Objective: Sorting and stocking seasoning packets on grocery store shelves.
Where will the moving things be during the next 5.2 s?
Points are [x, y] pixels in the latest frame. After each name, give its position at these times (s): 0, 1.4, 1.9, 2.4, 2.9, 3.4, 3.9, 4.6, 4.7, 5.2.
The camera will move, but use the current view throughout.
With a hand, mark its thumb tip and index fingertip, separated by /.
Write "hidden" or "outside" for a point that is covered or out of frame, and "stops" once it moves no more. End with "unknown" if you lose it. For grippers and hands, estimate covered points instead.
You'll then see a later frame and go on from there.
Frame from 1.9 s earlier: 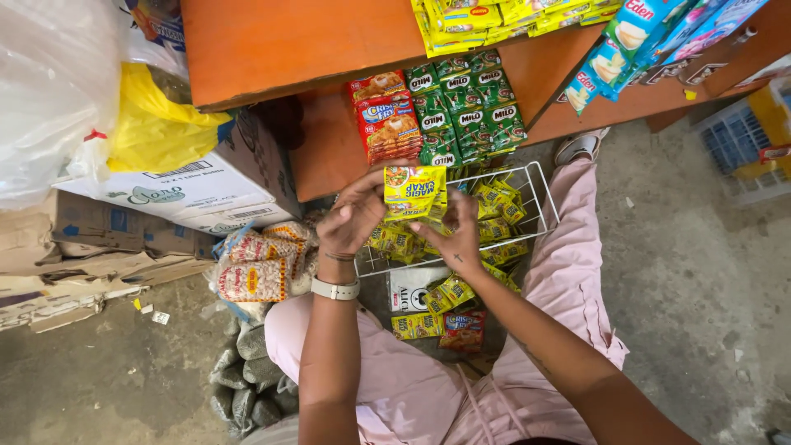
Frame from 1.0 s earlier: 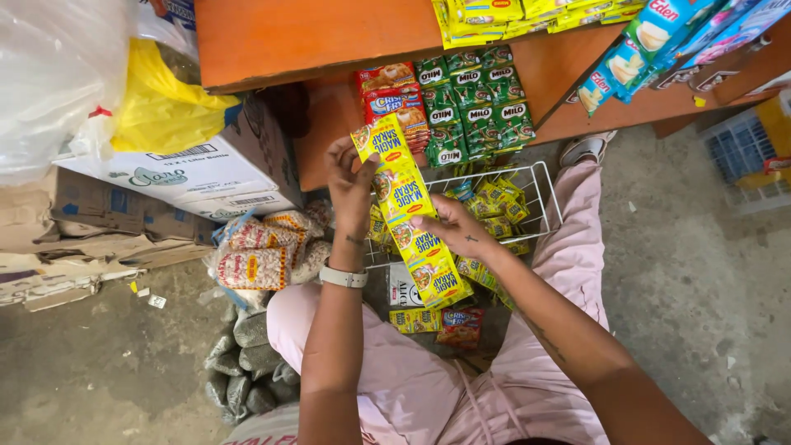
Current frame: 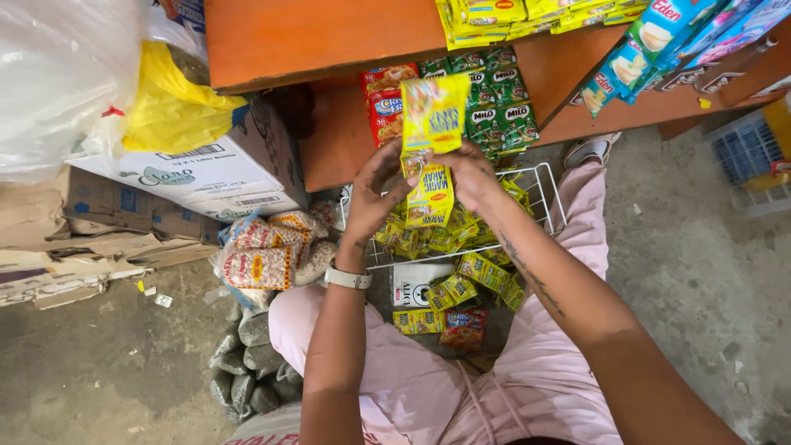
yellow Magic Sarap sachet strip: [431, 155] [425, 192] [450, 190] [433, 188] [410, 203] [387, 189] [439, 181] [452, 212] [436, 217] [448, 212]
left hand: [416, 181]/[405, 141] [391, 179]/[406, 156] [405, 179]/[405, 147] [397, 182]/[403, 152] [410, 178]/[410, 158] [389, 185]/[409, 163] [410, 200]/[407, 153] [381, 175]/[391, 149] [379, 175]/[390, 149] [418, 203]/[438, 187]
right hand: [433, 156]/[429, 147] [461, 148]/[437, 162] [454, 181]/[438, 165] [447, 204]/[433, 187] [415, 210]/[416, 169] [406, 214]/[403, 178] [431, 194]/[422, 162] [457, 202]/[449, 183] [458, 196]/[450, 183] [454, 178]/[428, 182]

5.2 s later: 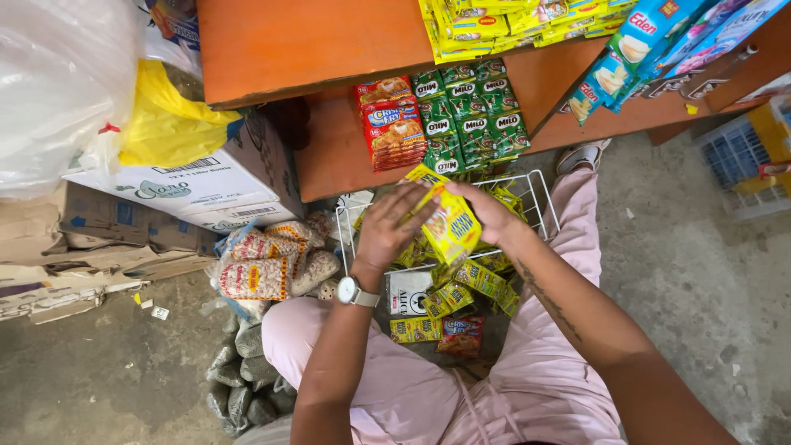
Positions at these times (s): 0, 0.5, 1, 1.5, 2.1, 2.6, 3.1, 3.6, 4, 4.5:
yellow Magic Sarap sachet strip: [446, 218] [441, 208] [442, 195] [402, 186] [394, 201] [551, 100] outside outside outside outside
left hand: [416, 209]/[435, 193] [418, 212]/[426, 174] [420, 221]/[430, 180] [407, 187]/[406, 179] [332, 160]/[346, 153] [451, 190]/[465, 182] [387, 157]/[390, 158] [385, 160]/[386, 160] [385, 159]/[386, 155] [386, 157]/[387, 154]
right hand: [451, 184]/[427, 189] [457, 207]/[440, 159] [454, 195]/[457, 164] [424, 211]/[412, 179] [455, 230]/[446, 201] [645, 51]/outside outside outside outside outside

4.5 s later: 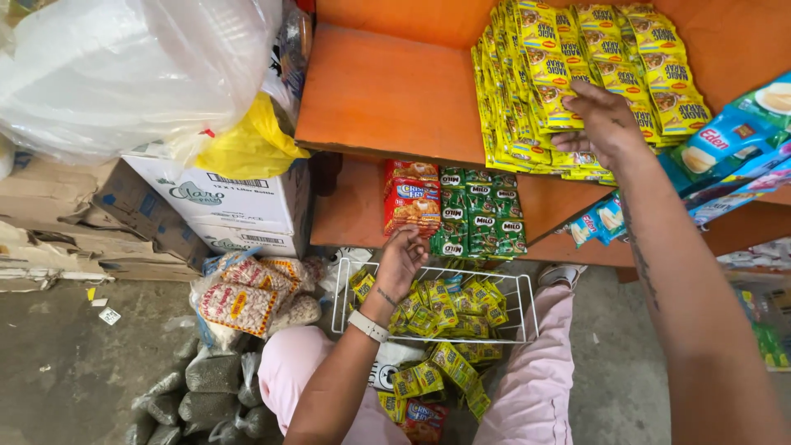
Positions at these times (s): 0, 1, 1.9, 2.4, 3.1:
left hand: [413, 231]/[414, 228] [363, 246]/[365, 241] [342, 220]/[345, 215] [366, 231]/[370, 228] [382, 220]/[385, 219]
right hand: [569, 101]/[571, 85] [404, 310]/[403, 307] [373, 291]/[371, 290] [451, 284]/[450, 282] [453, 324]/[453, 328]

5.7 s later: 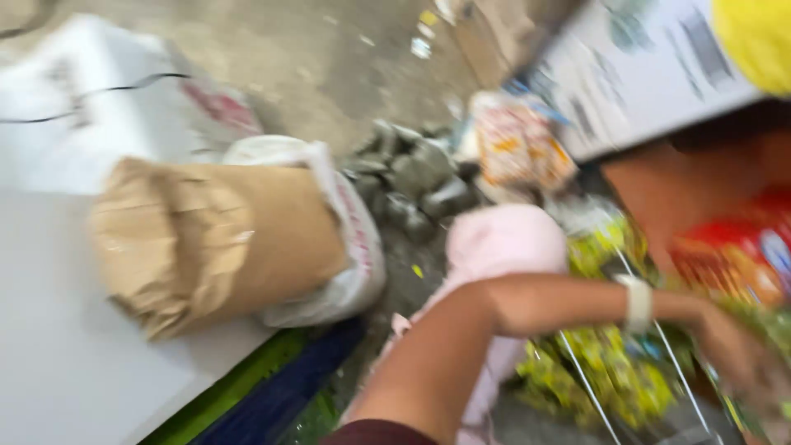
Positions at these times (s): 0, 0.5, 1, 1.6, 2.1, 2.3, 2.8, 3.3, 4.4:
yellow Magic Sarap sachet strip: hidden hidden [671, 299] [738, 358] [721, 357] [709, 344] [732, 397] [742, 366] [755, 388]

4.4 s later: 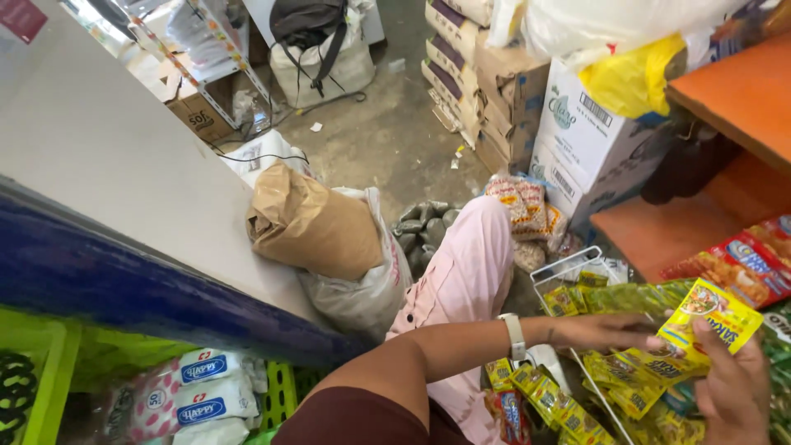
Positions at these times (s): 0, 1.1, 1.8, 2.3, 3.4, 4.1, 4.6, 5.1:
yellow Magic Sarap sachet strip: [698, 331] [727, 322] [743, 383] [744, 356] [676, 343] [700, 363] [639, 326] [644, 329]
left hand: [655, 356]/[657, 335] [733, 273]/[746, 296] [757, 369]/[744, 369] [761, 329]/[756, 331] [666, 331]/[684, 328] [647, 365]/[667, 349] [641, 288]/[657, 294] [648, 308]/[655, 298]
right hand: [700, 325]/[702, 313] outside/[766, 301] outside [756, 371]/[777, 372] [714, 408]/[707, 391] [709, 378]/[710, 362] [631, 370]/[637, 351] [609, 368]/[623, 346]

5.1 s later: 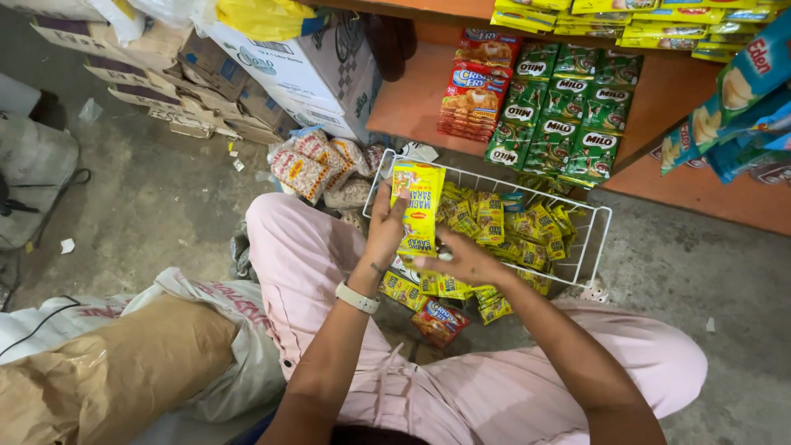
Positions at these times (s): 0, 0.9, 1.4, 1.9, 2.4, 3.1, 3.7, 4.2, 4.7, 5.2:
yellow Magic Sarap sachet strip: [417, 208] [437, 211] [437, 202] [416, 196] [454, 211] [433, 209] [454, 213] [435, 208] [431, 193] [446, 216]
left hand: [404, 192]/[405, 179] [424, 198]/[422, 197] [421, 194]/[422, 192] [396, 179]/[395, 182] [439, 235]/[422, 226] [422, 183]/[434, 194] [439, 217]/[438, 212] [417, 176]/[426, 187] [423, 169]/[418, 184] [451, 180]/[444, 198]
right hand: [422, 256]/[420, 230] [441, 223]/[453, 204] [450, 219]/[460, 210] [453, 212]/[449, 212] [470, 209]/[463, 199] [440, 247]/[442, 230] [464, 208]/[468, 193] [440, 248]/[433, 231] [460, 218]/[474, 188] [481, 208]/[473, 183]

